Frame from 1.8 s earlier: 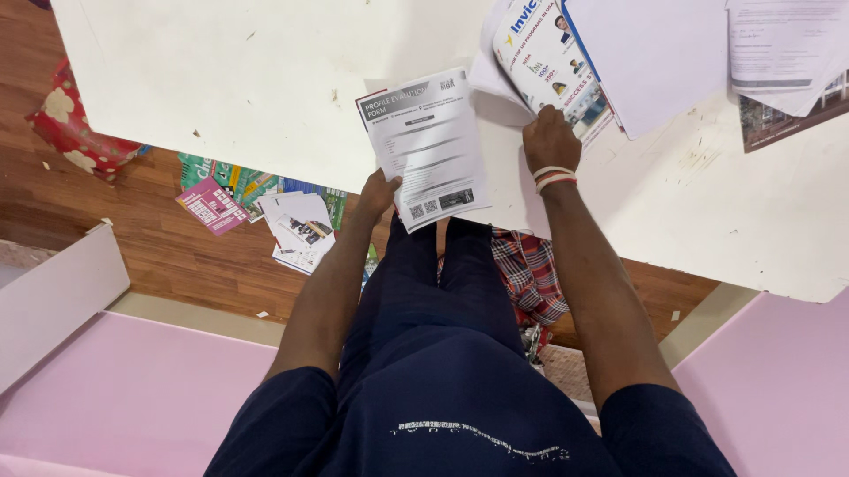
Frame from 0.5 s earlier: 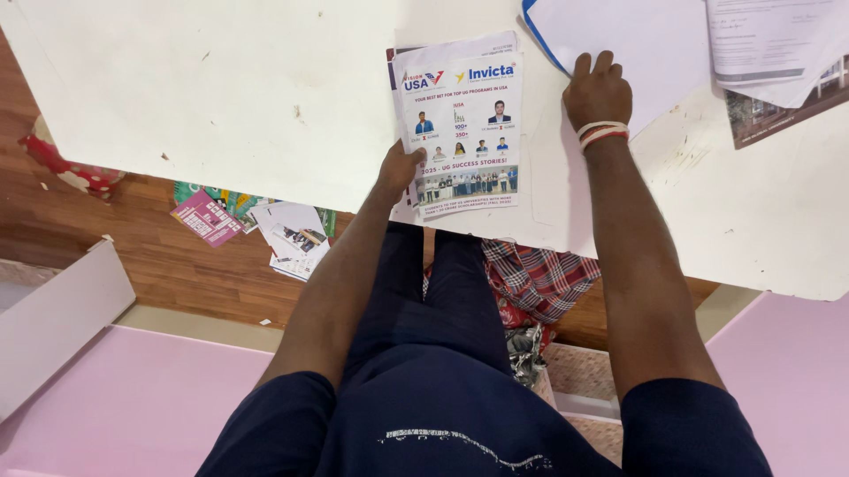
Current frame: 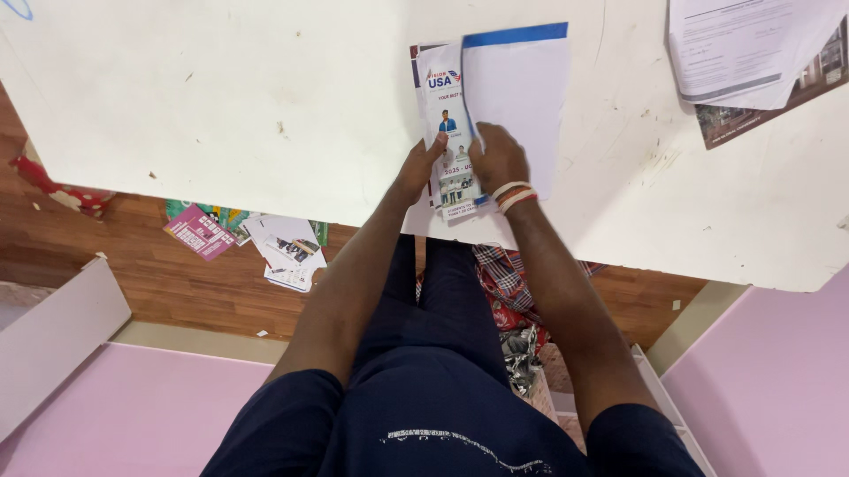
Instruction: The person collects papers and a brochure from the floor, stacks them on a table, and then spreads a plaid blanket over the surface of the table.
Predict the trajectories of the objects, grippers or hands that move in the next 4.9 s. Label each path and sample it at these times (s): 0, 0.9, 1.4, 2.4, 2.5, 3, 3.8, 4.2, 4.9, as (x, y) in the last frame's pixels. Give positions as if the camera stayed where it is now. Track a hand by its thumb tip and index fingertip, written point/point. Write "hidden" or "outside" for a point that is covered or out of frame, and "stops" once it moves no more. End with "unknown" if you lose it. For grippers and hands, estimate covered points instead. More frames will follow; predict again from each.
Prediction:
stack of papers: (458, 133) (549, 103) (586, 96) (576, 96) (571, 95) (570, 97) (562, 98) (575, 103) (562, 166)
white sheet with blue-edged booklet: (515, 106) (563, 105) (571, 97) hidden hidden hidden hidden hidden hidden
printed white form: (736, 46) (693, 67) (618, 99) (585, 88) (576, 90) hidden hidden hidden hidden
creased white sheet: (776, 90) (776, 90) (776, 90) (750, 61) (717, 61) (584, 79) (575, 85) hidden hidden
business school brochure: (776, 103) (776, 103) (776, 103) (776, 103) (776, 103) (776, 103) (692, 75) (578, 88) (559, 155)
left hand: (444, 136)/(445, 137) (514, 108)/(504, 109) (565, 102)/(544, 96) (536, 94)/(524, 97) (531, 85)/(523, 95) (536, 114)/(523, 104) (528, 110)/(516, 114) (522, 126)/(519, 116) (504, 162)/(504, 147)
right hand: (477, 137)/(479, 123) (682, 105)/(701, 80) (618, 142)/(632, 126) (691, 81)/(692, 67) (651, 100)/(649, 89) (651, 90)/(666, 73) (658, 93)/(655, 94) (599, 122)/(640, 91) (574, 169)/(576, 158)

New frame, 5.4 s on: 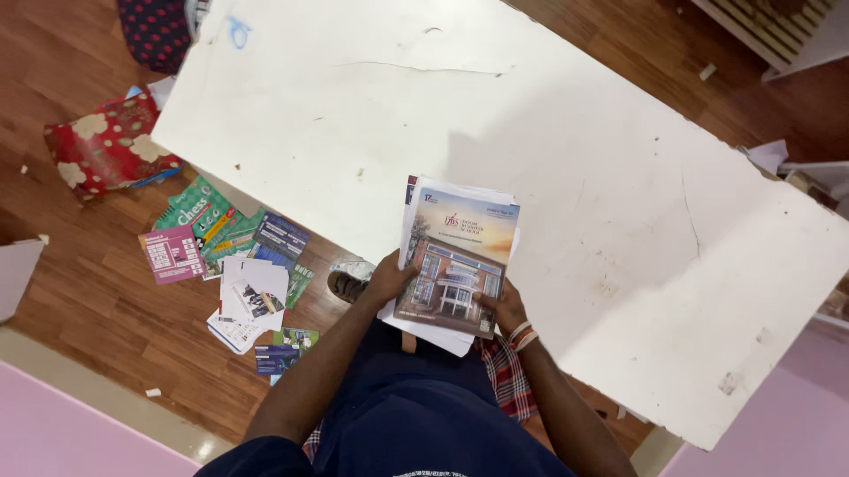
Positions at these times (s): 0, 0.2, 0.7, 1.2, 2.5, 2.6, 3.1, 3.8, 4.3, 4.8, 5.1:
stack of papers: (451, 265) (392, 272) (204, 310) (99, 317) outside outside outside outside outside outside outside
business school brochure: (458, 261) (365, 281) (92, 376) outside outside outside outside outside outside outside outside
left hand: (418, 266)/(414, 255) (361, 293)/(351, 264) (193, 355)/(175, 331) (128, 370)/(116, 354) outside outside outside outside outside outside outside
right hand: (476, 294)/(481, 276) (420, 293)/(424, 273) (258, 323)/(258, 292) (156, 307)/(151, 283) outside outside outside outside outside outside outside

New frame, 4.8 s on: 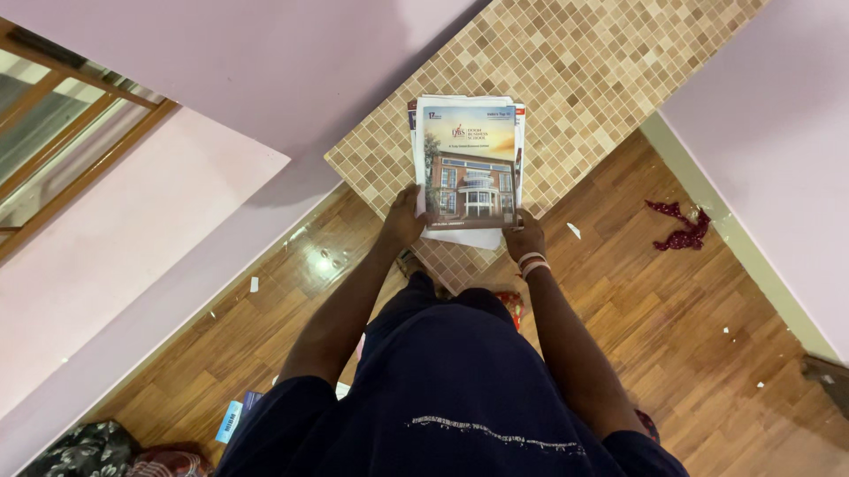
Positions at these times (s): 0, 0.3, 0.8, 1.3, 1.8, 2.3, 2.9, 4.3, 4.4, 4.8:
stack of papers: (467, 170) (471, 170) (463, 161) (437, 163) (437, 165) (429, 168) (429, 168) hidden hidden hidden
business school brochure: (470, 167) (473, 167) (466, 157) (437, 158) (437, 163) (429, 169) (429, 169) hidden hidden hidden
left hand: (425, 216)/(416, 185) (429, 214)/(421, 181) (443, 219)/(418, 191) (452, 222)/(417, 207) (446, 238)/(417, 220) (424, 331)/(411, 328) (394, 460)/(387, 457) (350, 466)/(345, 462) outside outside
right hand: (505, 228)/(517, 210) (510, 219)/(529, 198) (513, 192)/(522, 162) (499, 167)/(490, 135) (495, 192)/(478, 176) (440, 289)/(431, 289) (385, 353)/(379, 348) (180, 457)/(186, 447) (169, 474)/(175, 465) outside

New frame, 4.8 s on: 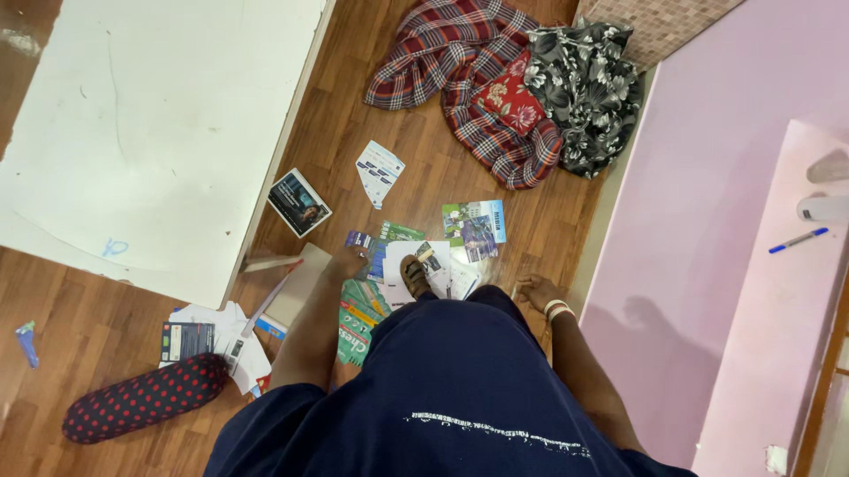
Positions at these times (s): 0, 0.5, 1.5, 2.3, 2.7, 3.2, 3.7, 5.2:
plaid padded blanket: (464, 80) (464, 80) (464, 80) (464, 80) (464, 80) (455, 91) (461, 25) outside
left hand: (373, 259)/(373, 254) (364, 277)/(361, 273) (375, 115)/(372, 118) (400, 49)/(401, 51) (431, 69)/(426, 61) (445, 87)/(434, 79) (438, 45)/(431, 45) outside
right hand: (516, 286)/(514, 279) (514, 265)/(510, 265) (522, 130)/(520, 132) (474, 76)/(475, 79) (467, 107)/(467, 111) (457, 90)/(464, 92) (474, 47)/(480, 49) outside

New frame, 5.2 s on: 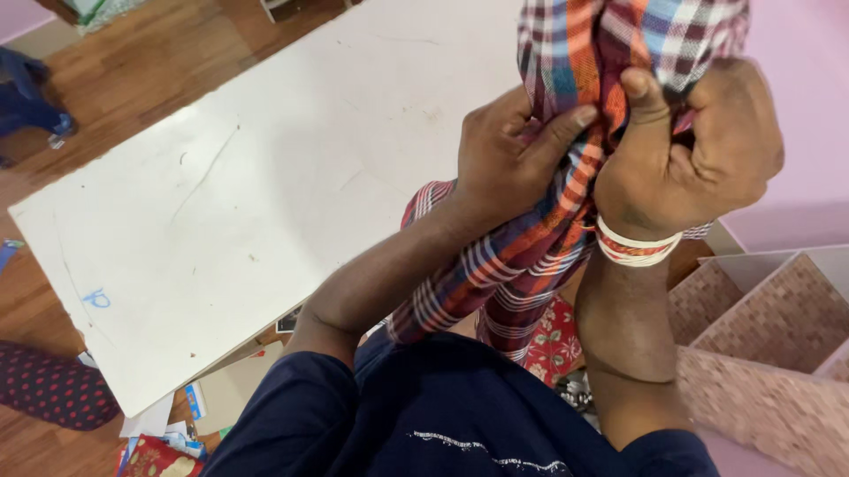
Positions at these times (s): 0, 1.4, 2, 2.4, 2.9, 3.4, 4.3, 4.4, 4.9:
plaid padded blanket: (570, 186) (365, 118) (374, 131) (381, 142) (391, 124) (443, 69) (416, 74) stops
left hand: (591, 115)/(582, 104) (396, 211)/(387, 200) (408, 208)/(403, 191) (407, 199)/(404, 189) (443, 152)/(442, 142) (516, 53)/(503, 42) (444, 275)/(437, 278) (431, 282)/(426, 285) (372, 265)/(369, 266)
right hand: (625, 74)/(664, 114) (459, 172)/(481, 185) (457, 164)/(464, 168) (471, 162)/(469, 142) (501, 108)/(492, 106) outside (508, 152)/(506, 156) (479, 150)/(476, 153) (381, 154)/(380, 155)

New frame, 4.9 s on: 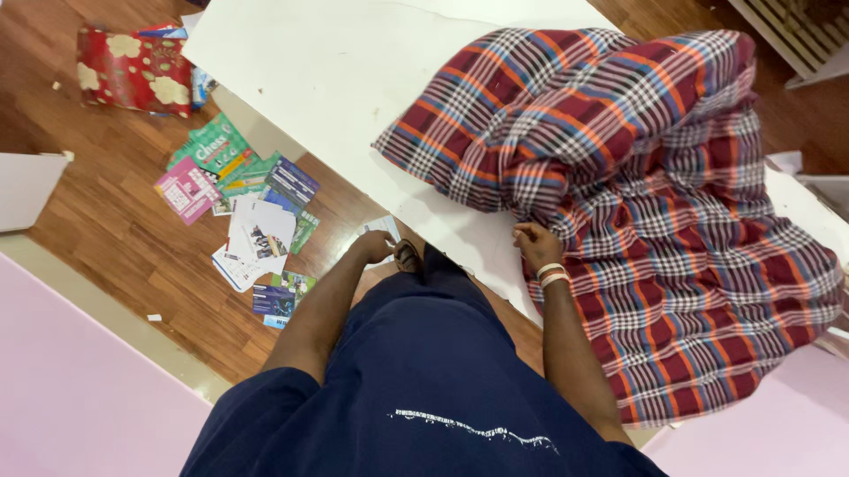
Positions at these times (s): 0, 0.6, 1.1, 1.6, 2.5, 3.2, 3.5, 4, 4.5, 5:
plaid padded blanket: (637, 212) (615, 205) (561, 185) (514, 163) (505, 108) (469, 77) (433, 70) (455, 72) (438, 84) (459, 109)
left hand: (397, 249)/(397, 242) (469, 142)/(478, 123) (387, 126)/(388, 125) (353, 66)/(354, 52) (326, 40)/(320, 7) (298, 78)/(287, 59) (263, 69)/(254, 51) (333, 49)/(316, 10) (337, 43)/(318, 1) (326, 86)/(321, 55)
right hand: (517, 232)/(516, 229) (529, 147)/(558, 124) (452, 157)/(453, 142) (414, 50)/(418, 39) (385, 23)/(384, 4) (371, 14)/(368, 3) outside (356, 12)/outside outside (381, 150)/(378, 128)

